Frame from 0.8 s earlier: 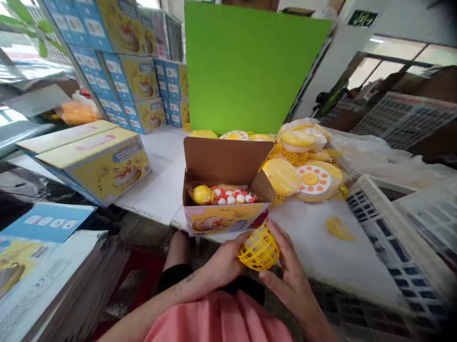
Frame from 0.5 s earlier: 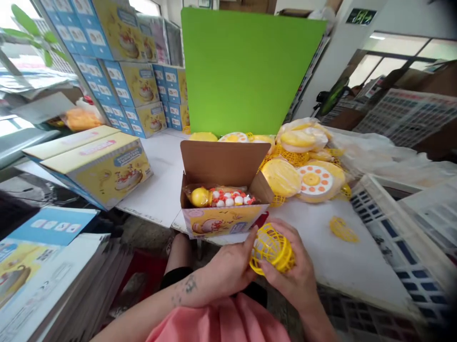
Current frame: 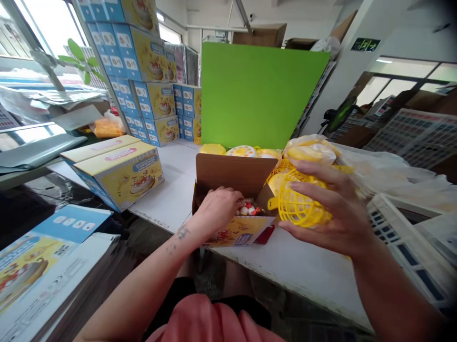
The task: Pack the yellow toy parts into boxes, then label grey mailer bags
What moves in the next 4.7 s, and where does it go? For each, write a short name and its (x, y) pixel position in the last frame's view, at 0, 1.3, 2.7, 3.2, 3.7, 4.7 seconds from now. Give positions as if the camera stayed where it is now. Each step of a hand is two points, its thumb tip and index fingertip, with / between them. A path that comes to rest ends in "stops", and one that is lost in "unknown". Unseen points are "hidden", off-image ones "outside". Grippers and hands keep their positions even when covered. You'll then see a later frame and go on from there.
yellow plastic basket: (301, 199) (251, 208) hidden hidden hidden hidden
bag of red and white toy parts: (243, 208) (222, 208) hidden hidden hidden hidden
left hand: (243, 200)/(243, 200) (195, 188)/(188, 172) (230, 203)/(229, 188) (234, 211)/(230, 191) (229, 224)/(232, 193) (212, 221)/(230, 210)
right hand: (285, 219)/(295, 185) (275, 196)/(275, 179) (241, 172)/(227, 166) (247, 210)/(234, 190) (249, 227)/(237, 196) (249, 219)/(241, 200)

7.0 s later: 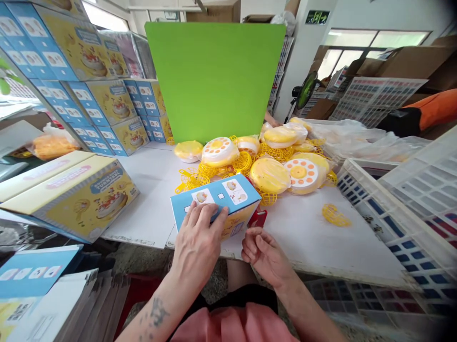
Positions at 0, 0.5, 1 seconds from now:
left hand: (216, 225)/(226, 209) (216, 226)/(228, 213) (230, 223)/(231, 209)
right hand: (254, 239)/(246, 235) (239, 233)/(229, 221) (234, 218)/(235, 231)

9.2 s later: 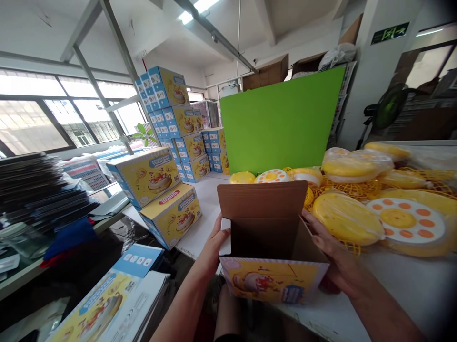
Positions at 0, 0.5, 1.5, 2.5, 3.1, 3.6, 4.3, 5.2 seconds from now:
blue and yellow toy box: (270, 249) (269, 257) (273, 260) (273, 255) (268, 254) (266, 248) (271, 246) (275, 242)
left hand: (231, 228)/(226, 211) (220, 226)/(228, 231) (248, 262)/(252, 231) (250, 250)/(254, 226) (245, 269)/(254, 239) (248, 259)/(244, 235) (253, 253)/(251, 232) (270, 245)/(279, 232)
right hand: (310, 230)/(299, 210) (311, 235)/(299, 235) (305, 258)/(279, 237) (311, 252)/(287, 236) (307, 256)/(287, 232) (303, 245)/(311, 224) (309, 238)/(313, 224) (342, 256)/(342, 256)

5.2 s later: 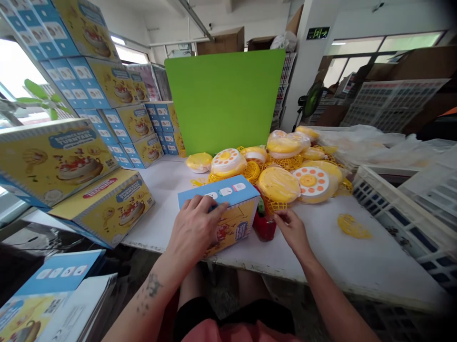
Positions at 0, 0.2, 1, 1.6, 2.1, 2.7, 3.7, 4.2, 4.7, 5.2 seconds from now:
blue and yellow toy box: (223, 214) (225, 211) (226, 211) (226, 208) (225, 206) (179, 231) (237, 228) (210, 218) stops
red tape dispenser: (264, 221) (264, 221) (264, 221) hidden hidden (253, 204) (262, 212) stops
left hand: (219, 218)/(227, 204) (222, 216)/(231, 204) (224, 216)/(232, 206) (232, 226)/(241, 212) (227, 219)/(233, 203) (151, 249)/(134, 219) (184, 234)/(190, 232) (174, 216)/(174, 206) (172, 210)/(174, 208) (171, 211)/(174, 208)

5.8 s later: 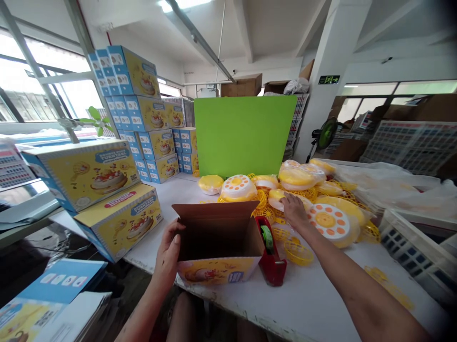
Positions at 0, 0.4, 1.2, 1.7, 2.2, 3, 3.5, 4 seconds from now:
blue and yellow toy box: (218, 245) (219, 245) (228, 264) (228, 255) (229, 252) (230, 259) stops
wrapped round yellow and white toy base: (287, 200) (289, 197) (225, 226) (228, 247) (228, 247) (228, 247) hidden hidden
bag of red and white toy parts: hidden (294, 222) (294, 222) (294, 222) (296, 220) (322, 215) (250, 258) (231, 248)
left hand: (179, 233)/(183, 230) (179, 233)/(184, 228) (186, 241)/(189, 216) (194, 234)/(196, 218) (196, 233)/(196, 218) (207, 246)/(184, 213) (226, 263)/(232, 233) (216, 245)/(213, 246)
right hand: (284, 205)/(279, 200) (291, 205)/(293, 186) (240, 245)/(228, 199) (291, 195)/(288, 188) (286, 225)/(289, 223) (385, 272)/(380, 248) (309, 262)/(292, 233) (254, 248)/(246, 237)

